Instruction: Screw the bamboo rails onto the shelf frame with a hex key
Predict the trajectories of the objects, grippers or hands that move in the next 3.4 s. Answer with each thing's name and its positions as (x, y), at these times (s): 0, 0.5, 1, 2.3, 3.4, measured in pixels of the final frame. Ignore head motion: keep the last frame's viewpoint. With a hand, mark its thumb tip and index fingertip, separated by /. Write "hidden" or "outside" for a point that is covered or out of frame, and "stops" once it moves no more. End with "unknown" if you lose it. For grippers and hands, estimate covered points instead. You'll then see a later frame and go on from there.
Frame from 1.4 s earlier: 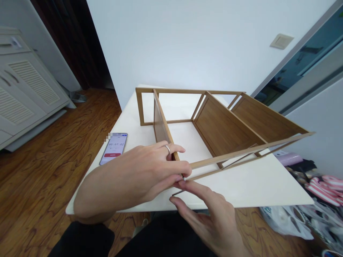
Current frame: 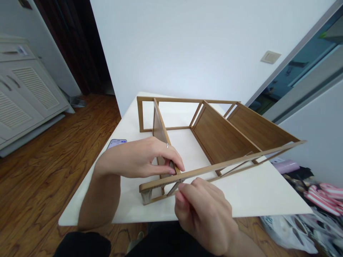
silver L-shaped hex key: (181, 184) (193, 194) (190, 194) (188, 190) (200, 194)
small metal screw: (180, 181) (183, 183) (183, 182) (185, 184) (186, 185)
right hand: (177, 192)/(171, 191) (204, 182)/(202, 179) (194, 184)/(192, 183) (187, 195)/(173, 191) (193, 189)/(208, 170)

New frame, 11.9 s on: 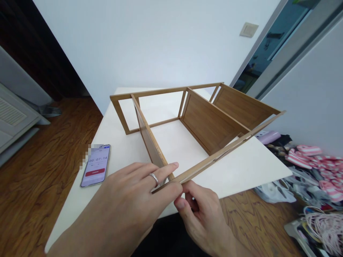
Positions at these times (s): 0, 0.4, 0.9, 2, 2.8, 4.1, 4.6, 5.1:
silver L-shaped hex key: hidden (202, 188) (199, 201) (181, 198) (182, 196) (171, 213) (173, 194) (180, 207)
left hand: (166, 188)/(174, 194) (165, 189)/(176, 193) (170, 188)/(176, 191) (174, 191)/(177, 194) (170, 188)/(177, 192) (165, 184)/(177, 183) (163, 176)/(176, 175) (163, 177)/(174, 181)
right hand: (180, 196)/(179, 204) (207, 199)/(198, 190) (191, 213)/(183, 214) (182, 203)/(184, 215) (182, 198)/(184, 207) (174, 207)/(169, 202) (183, 192)/(172, 189) (192, 196)/(177, 190)

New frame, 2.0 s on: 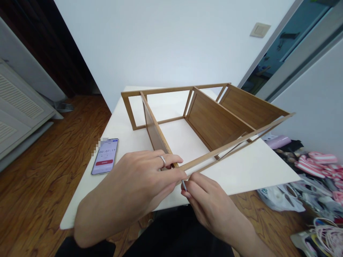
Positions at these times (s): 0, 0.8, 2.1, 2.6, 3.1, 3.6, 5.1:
silver L-shaped hex key: (184, 186) (185, 184) (174, 196) (178, 178) (183, 189) (198, 180) (189, 184)
left hand: (179, 176)/(180, 180) (175, 175)/(181, 179) (170, 170)/(181, 171) (168, 164)/(180, 164) (168, 165)/(178, 169) (172, 175)/(182, 166) (175, 177)/(176, 181)
right hand: (185, 189)/(187, 201) (185, 186)/(187, 195) (177, 192)/(174, 186) (186, 179)/(178, 169) (195, 183)/(182, 171) (199, 179)/(200, 172) (185, 183)/(180, 189)

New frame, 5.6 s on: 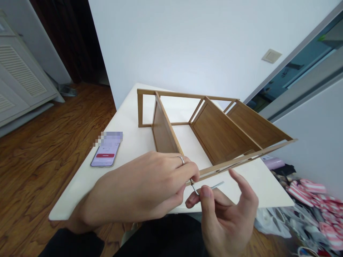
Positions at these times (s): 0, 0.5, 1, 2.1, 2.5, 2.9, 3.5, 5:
silver L-shaped hex key: (210, 188) (200, 193) (193, 189) (195, 192) (204, 191) (194, 189) (185, 194) (191, 190)
left hand: (184, 184)/(191, 185) (182, 181)/(193, 183) (182, 181)/(188, 175) (185, 174)/(192, 178) (181, 182)/(192, 179) (181, 182)/(193, 177) (181, 180)/(192, 175) (187, 180)/(200, 171)
right hand: (205, 186)/(223, 174) (192, 192)/(203, 188) (192, 189)/(197, 194) (192, 193)/(194, 182) (201, 189)/(214, 181) (193, 187)/(189, 190) (174, 199)/(179, 193) (183, 195)/(177, 206)

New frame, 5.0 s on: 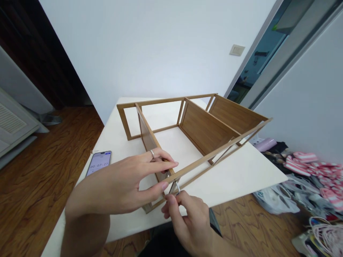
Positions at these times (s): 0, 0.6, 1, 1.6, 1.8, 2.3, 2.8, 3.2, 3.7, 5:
silver L-shaped hex key: (178, 190) (174, 188) (177, 186) (177, 185) (177, 185) (182, 182) (183, 187) (178, 188) (173, 193) (185, 184)
left hand: (168, 182)/(180, 170) (167, 182)/(180, 171) (167, 182)/(179, 171) (167, 181)/(179, 170) (168, 182)/(180, 169) (168, 182)/(180, 169) (167, 182)/(178, 173) (167, 179)/(176, 172) (167, 179)/(177, 170) (168, 171)/(177, 172)
right hand: (170, 197)/(167, 209) (181, 183)/(168, 209) (171, 189)/(177, 215) (172, 180)/(179, 181) (172, 187)/(170, 184) (189, 201)/(180, 192) (186, 185)/(200, 192) (172, 193)/(158, 210) (160, 204)/(158, 196) (195, 175)/(195, 166)

